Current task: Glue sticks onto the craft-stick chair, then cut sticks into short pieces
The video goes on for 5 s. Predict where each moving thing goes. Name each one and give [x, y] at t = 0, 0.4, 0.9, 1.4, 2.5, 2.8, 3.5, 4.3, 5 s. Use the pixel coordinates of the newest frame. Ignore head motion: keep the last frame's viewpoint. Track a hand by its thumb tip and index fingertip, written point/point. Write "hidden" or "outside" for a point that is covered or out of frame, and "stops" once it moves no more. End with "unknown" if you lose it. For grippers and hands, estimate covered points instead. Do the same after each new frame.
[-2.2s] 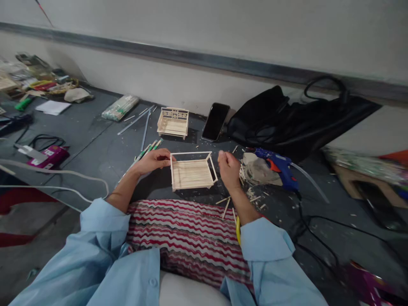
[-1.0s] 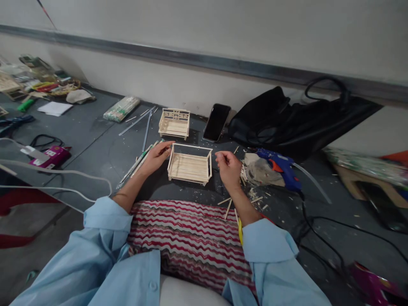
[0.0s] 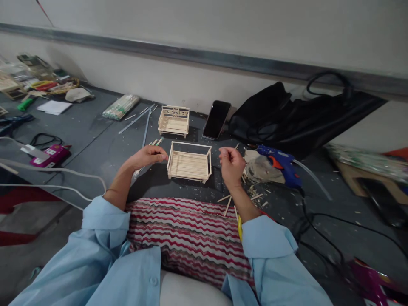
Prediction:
craft-stick chair with open back frame: [189, 163] [192, 163] [196, 160] [200, 160] [195, 169] [194, 169] [194, 160] [182, 143] [182, 143]
left hand: [167, 157]/[167, 160] [171, 165]/[174, 168] [175, 165]/[172, 168] [180, 163]/[179, 169] [177, 154]/[177, 165] [169, 144]/[170, 150] [183, 141]/[183, 145] [201, 152]/[203, 163] [156, 140]/[151, 135]
right hand: [224, 149]/[220, 149] [225, 148]/[220, 149] [174, 169]/[174, 171] [192, 171]/[193, 177] [214, 173]/[214, 171] [235, 160]/[230, 161] [229, 150]/[226, 156] [232, 192]/[229, 175] [202, 139]/[203, 133]

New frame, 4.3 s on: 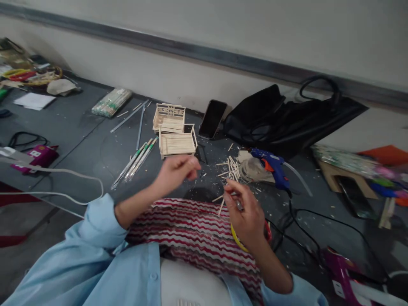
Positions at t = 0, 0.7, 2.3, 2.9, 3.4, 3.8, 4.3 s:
yellow and red handled scissors: [238, 238] [238, 238] [238, 238] [239, 215] [247, 220] [218, 214] [220, 222]
left hand: [198, 158]/[200, 167] [151, 142]/[145, 136] [242, 261]/[252, 238] [165, 182]/[167, 177] [193, 221]/[198, 209] [194, 211]/[196, 199] [205, 201]/[199, 201]
right hand: [227, 195]/[225, 179] [198, 140]/[199, 133] [247, 182]/[236, 196] [239, 223]/[245, 210] [247, 229]/[251, 209] [219, 219]/[221, 203] [220, 227]/[218, 210]

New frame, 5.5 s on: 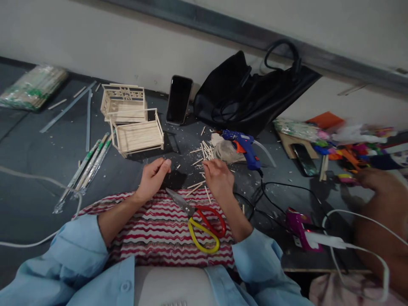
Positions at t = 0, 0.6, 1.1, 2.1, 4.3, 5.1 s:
yellow and red handled scissors: [196, 218] [196, 218] [196, 218] [193, 218] [196, 186] [183, 188]
short wooden stick: hidden [186, 177] [182, 173] [171, 165] [168, 160] [167, 159]
left hand: [170, 161]/[168, 173] [184, 179]/[189, 175] [180, 174]/[181, 175] [171, 163]/[168, 162] [168, 162]/[165, 161] [169, 161]/[165, 161]
right hand: [205, 166]/[201, 166] [189, 178]/[188, 180] [194, 178]/[192, 182] [191, 200]/[188, 193] [188, 191]/[185, 173] [174, 193]/[172, 177]

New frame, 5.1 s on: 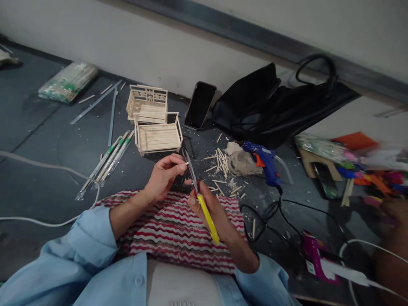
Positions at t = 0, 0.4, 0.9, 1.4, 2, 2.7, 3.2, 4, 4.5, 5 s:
yellow and red handled scissors: [199, 196] [199, 194] [198, 197] [195, 199] [196, 200] [196, 197] [192, 194] [208, 183] stops
short wooden stick: [186, 164] [188, 166] [187, 169] [185, 171] [185, 172] [186, 173] [185, 170] hidden hidden hidden
left hand: [187, 167]/[183, 167] [189, 168]/[186, 167] [185, 170]/[190, 163] [183, 172]/[188, 168] [184, 173]/[184, 170] [184, 173]/[186, 169] [184, 171]/[185, 167] [181, 156]/[184, 165] [185, 181]/[189, 183] [185, 181]/[188, 183]
right hand: [189, 198]/[187, 182] [190, 196]/[188, 183] [186, 200]/[185, 187] [188, 203]/[183, 186] [189, 203]/[185, 191] [191, 205]/[184, 196] [189, 203]/[183, 195] [198, 190]/[192, 183] stops

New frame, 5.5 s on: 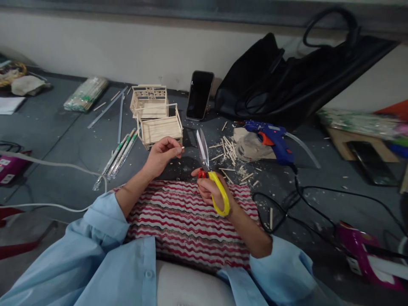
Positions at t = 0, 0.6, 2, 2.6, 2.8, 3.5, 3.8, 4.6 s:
yellow and red handled scissors: [209, 173] [203, 179] [203, 182] [199, 185] [199, 185] [200, 185] [199, 184] [203, 181]
short wooden stick: [182, 149] [184, 148] [186, 152] [185, 156] [185, 157] [186, 158] [185, 158] [190, 158]
left hand: [182, 149]/[179, 149] [182, 146]/[178, 146] [180, 145]/[186, 139] [182, 155]/[190, 153] [183, 156]/[190, 155] [183, 157]/[191, 157] [182, 156]/[190, 156] [186, 156]/[193, 156]
right hand: [197, 180]/[194, 175] [190, 185]/[190, 178] [193, 189]/[190, 179] [192, 191]/[189, 182] [191, 191]/[188, 182] [191, 191]/[189, 184] [196, 195]/[187, 182] [198, 194]/[197, 193]

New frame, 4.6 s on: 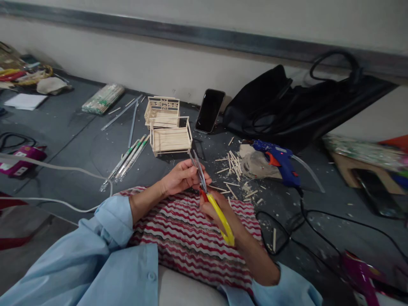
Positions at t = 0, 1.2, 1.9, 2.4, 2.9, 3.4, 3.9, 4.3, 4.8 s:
yellow and red handled scissors: [208, 194] [203, 194] [203, 196] [202, 197] [205, 196] [204, 196] [204, 198] stops
left hand: [195, 168]/[200, 168] [195, 169]/[198, 169] [195, 171]/[197, 169] [196, 171]/[199, 170] [200, 170]/[201, 166] [195, 174]/[199, 172] [196, 174]/[199, 178] [198, 174]/[199, 178] [195, 175]/[203, 159]
right hand: [202, 206]/[201, 205] [199, 205]/[197, 198] [197, 208]/[197, 209] [195, 207]/[191, 207] [196, 206]/[193, 206] [202, 203]/[200, 195] [199, 205]/[198, 196] [200, 205]/[197, 195] [197, 210]/[196, 204]

